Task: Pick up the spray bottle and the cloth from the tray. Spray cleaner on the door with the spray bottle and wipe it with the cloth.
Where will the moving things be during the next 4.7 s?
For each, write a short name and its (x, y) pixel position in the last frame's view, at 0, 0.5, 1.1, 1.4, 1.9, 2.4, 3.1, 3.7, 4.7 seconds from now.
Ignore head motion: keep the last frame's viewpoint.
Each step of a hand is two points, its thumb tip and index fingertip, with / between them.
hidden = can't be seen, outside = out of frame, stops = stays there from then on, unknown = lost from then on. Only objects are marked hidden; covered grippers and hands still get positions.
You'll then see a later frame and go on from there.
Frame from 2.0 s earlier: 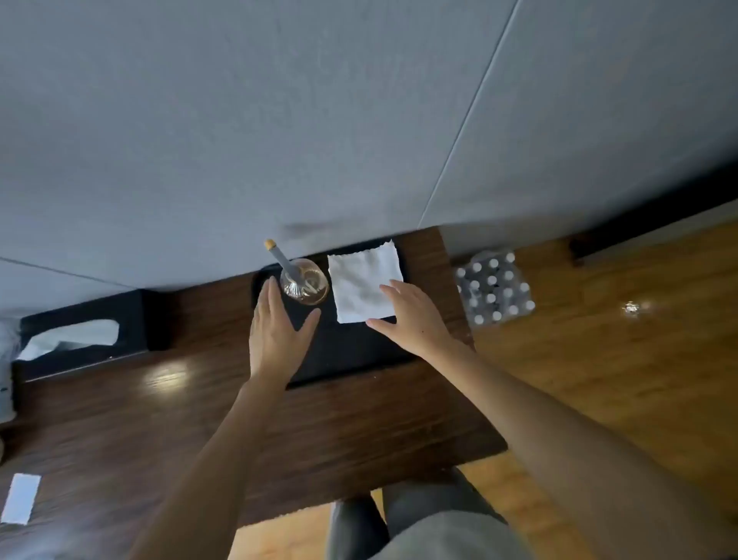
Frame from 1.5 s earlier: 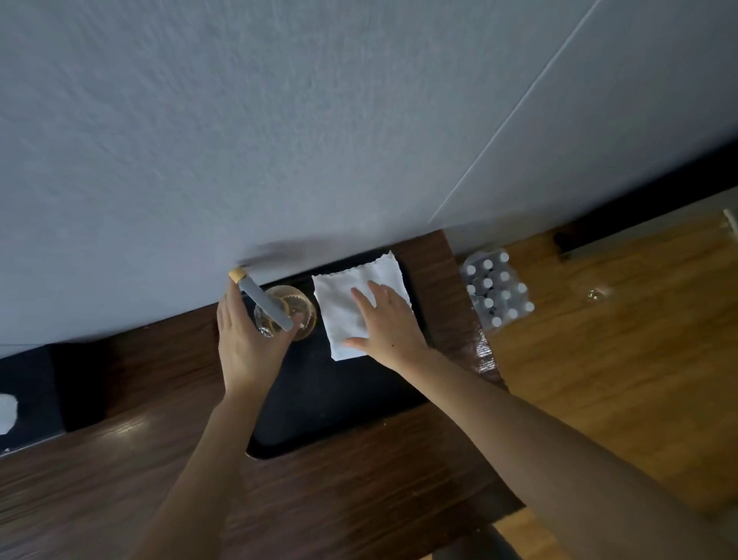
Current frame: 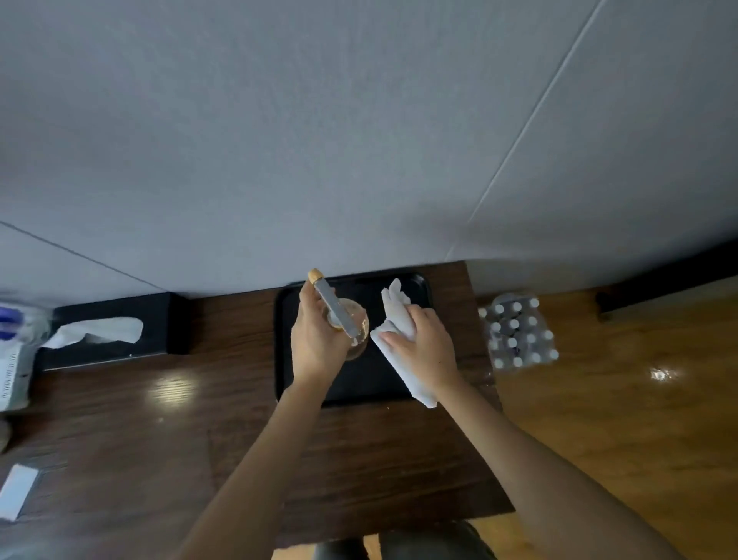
amber spray bottle with grey trigger head: (345, 323) (366, 545) outside outside outside outside outside outside outside
white cloth: (398, 341) (459, 535) outside outside outside outside outside outside hidden
left hand: (361, 312)/(319, 276) (398, 528)/(341, 449) outside outside outside outside outside outside outside
right hand: (388, 333)/(396, 319) (437, 544)/(461, 526) outside outside outside outside outside outside unknown

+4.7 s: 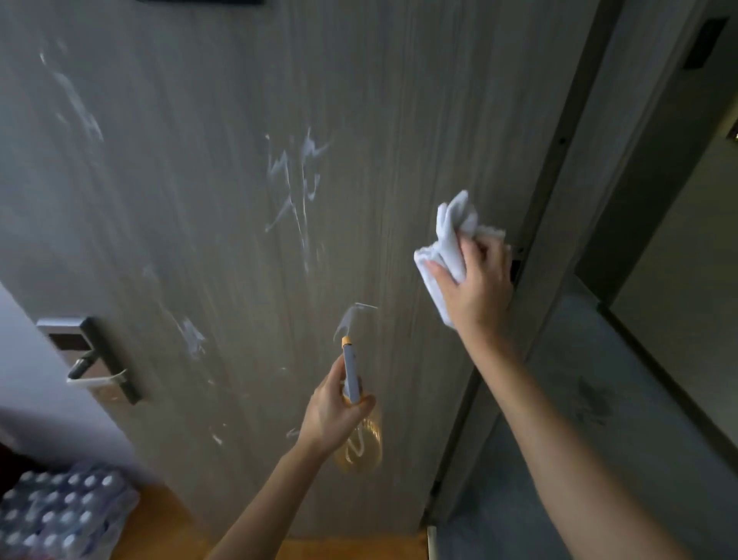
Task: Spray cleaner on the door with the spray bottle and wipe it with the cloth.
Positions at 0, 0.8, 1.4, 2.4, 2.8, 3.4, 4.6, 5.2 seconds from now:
amber spray bottle with grey trigger head: (357, 421) (365, 389) (375, 417) (338, 288) (354, 303) (413, 207) (399, 218) (129, 289)
white cloth: (453, 252) (426, 184) (426, 183) (448, 126) (447, 127) (507, 123) (509, 122) (232, 169)
left hand: (371, 398)/(369, 362) (380, 363)/(365, 349) (383, 385)/(370, 372) (342, 239)/(324, 221) (361, 251)/(341, 235) (440, 151)/(416, 130) (413, 162)/(393, 141) (147, 241)/(141, 208)
right hand: (430, 259)/(455, 232) (401, 188)/(420, 165) (401, 189)/(422, 165) (421, 123)/(449, 96) (420, 124)/(448, 95) (479, 118)/(517, 94) (483, 116)/(516, 94) (202, 180)/(222, 150)

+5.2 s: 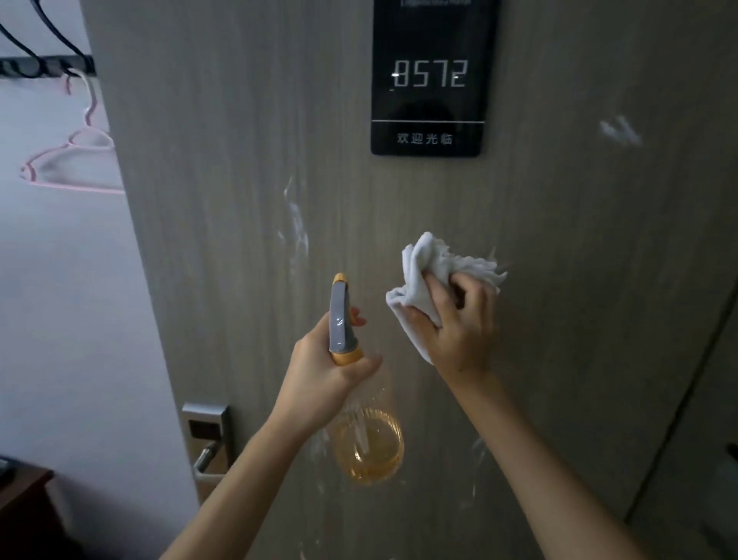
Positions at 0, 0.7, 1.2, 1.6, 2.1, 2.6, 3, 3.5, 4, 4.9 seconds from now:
amber spray bottle with grey trigger head: (360, 404) (270, 374) (286, 349) (296, 389) (293, 475) outside (316, 549) (317, 552) outside outside
white cloth: (436, 286) (379, 306) (378, 305) (379, 305) (378, 311) (376, 379) (376, 379) (377, 380) (384, 388) (549, 380)
left hand: (384, 357)/(370, 323) (291, 329)/(284, 303) (305, 306)/(295, 292) (316, 346)/(305, 326) (312, 432)/(300, 406) (328, 524)/(318, 488) (333, 514)/(323, 496) (333, 515)/(324, 488) (335, 551)/(328, 515) (436, 559)/(418, 525)
right hand: (402, 294)/(431, 270) (356, 306)/(374, 280) (354, 308)/(370, 282) (352, 308)/(370, 284) (355, 314)/(370, 296) (368, 382)/(364, 367) (363, 386)/(364, 369) (363, 387)/(366, 371) (388, 385)/(376, 375) (525, 376)/(545, 362)

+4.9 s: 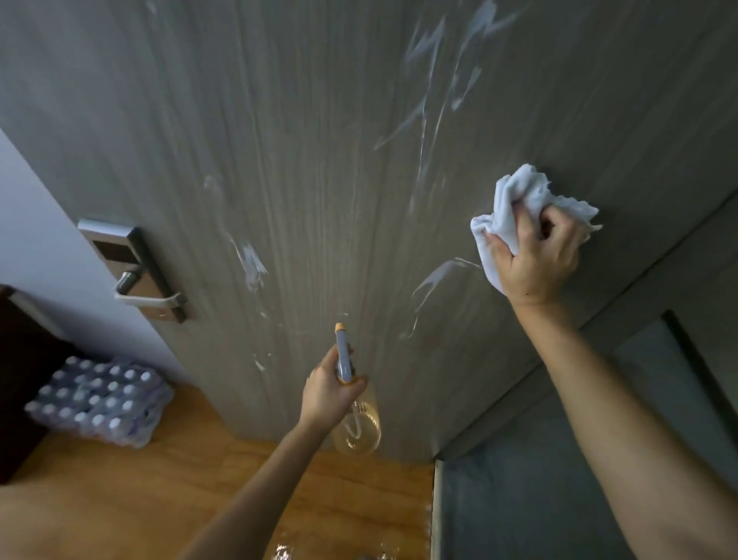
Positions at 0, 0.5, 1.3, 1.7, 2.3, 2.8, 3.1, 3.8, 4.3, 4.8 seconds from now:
amber spray bottle with grey trigger head: (354, 406) (367, 409) (360, 422) (355, 428) (341, 444) (342, 441) (342, 446) (294, 449) (288, 440) (292, 432)
white cloth: (522, 219) (522, 222) (522, 255) (460, 341) (396, 378) (395, 377) (395, 378) (392, 375) (391, 374) (386, 366)
left hand: (365, 378)/(354, 351) (374, 379)/(362, 359) (375, 395)/(364, 367) (367, 413)/(363, 386) (350, 423)/(344, 406) (351, 420)/(346, 408) (350, 424)/(344, 407) (295, 423)/(287, 409) (285, 414)/(279, 409) (293, 402)/(284, 385)
right hand: (495, 214)/(524, 197) (491, 216)/(521, 203) (495, 246)/(525, 236) (445, 333)/(464, 331) (380, 373)/(396, 368) (378, 373)/(397, 367) (378, 373)/(397, 368) (376, 367)/(392, 367) (374, 366)/(390, 364) (370, 358)/(385, 355)

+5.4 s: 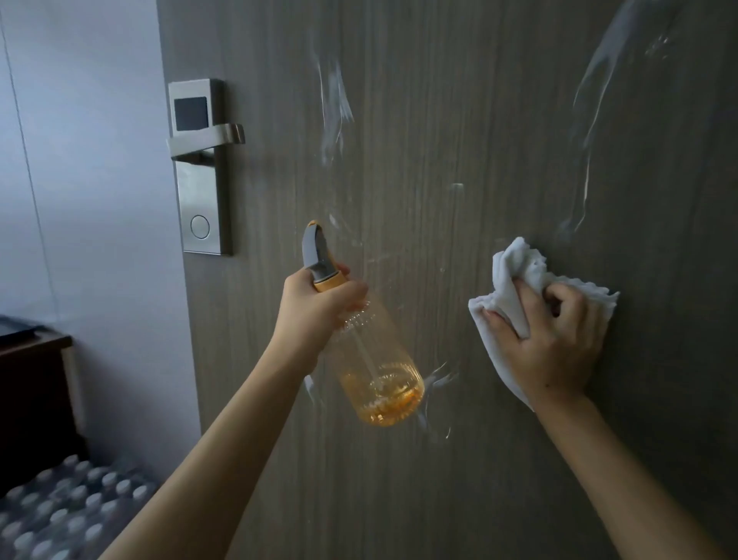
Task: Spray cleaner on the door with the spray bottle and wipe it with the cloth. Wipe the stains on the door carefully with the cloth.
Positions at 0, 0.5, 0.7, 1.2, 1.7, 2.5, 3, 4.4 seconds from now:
amber spray bottle with grey trigger head: (364, 343) (398, 432) (411, 527) outside outside outside outside hidden
white cloth: (530, 312) (528, 343) (534, 460) outside outside outside outside outside
left hand: (368, 287)/(353, 275) (409, 382)/(394, 346) (421, 477)/(411, 438) outside outside outside outside outside
right hand: (491, 297)/(523, 279) (499, 333)/(523, 319) (508, 450)/(531, 435) outside outside outside outside outside

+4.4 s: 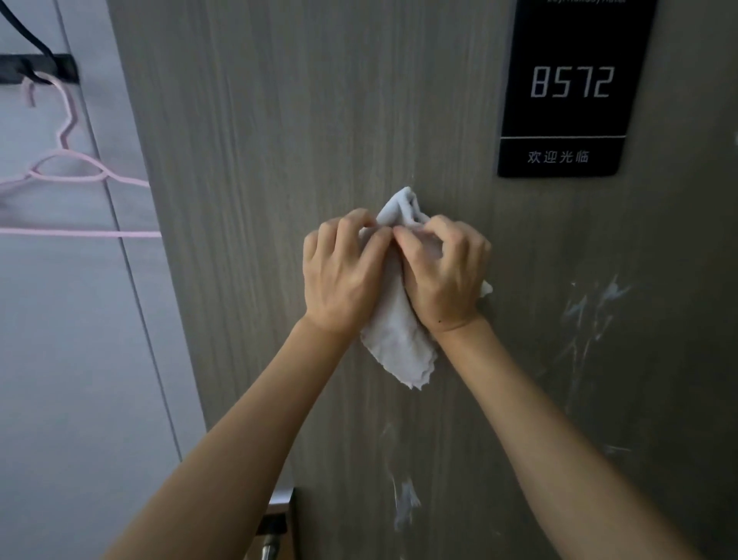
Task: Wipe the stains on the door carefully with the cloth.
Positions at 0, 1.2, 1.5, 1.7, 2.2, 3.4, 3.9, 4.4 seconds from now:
white cloth: (400, 294) (386, 185) (377, 206) (378, 313) (369, 168) (385, 204) (381, 283) (391, 173)
left hand: (359, 223)/(369, 234) (290, 233)/(269, 174) (286, 233)/(268, 174) (283, 231)/(265, 171) (274, 231)/(238, 161) (278, 237)/(255, 175) stops
right hand: (410, 225)/(407, 219) (323, 203)/(365, 116) (316, 215)/(356, 139) (321, 321)/(349, 253) (305, 176)/(358, 95) (330, 217)/(354, 137) (331, 299)/(339, 233) (335, 161)/(390, 99)

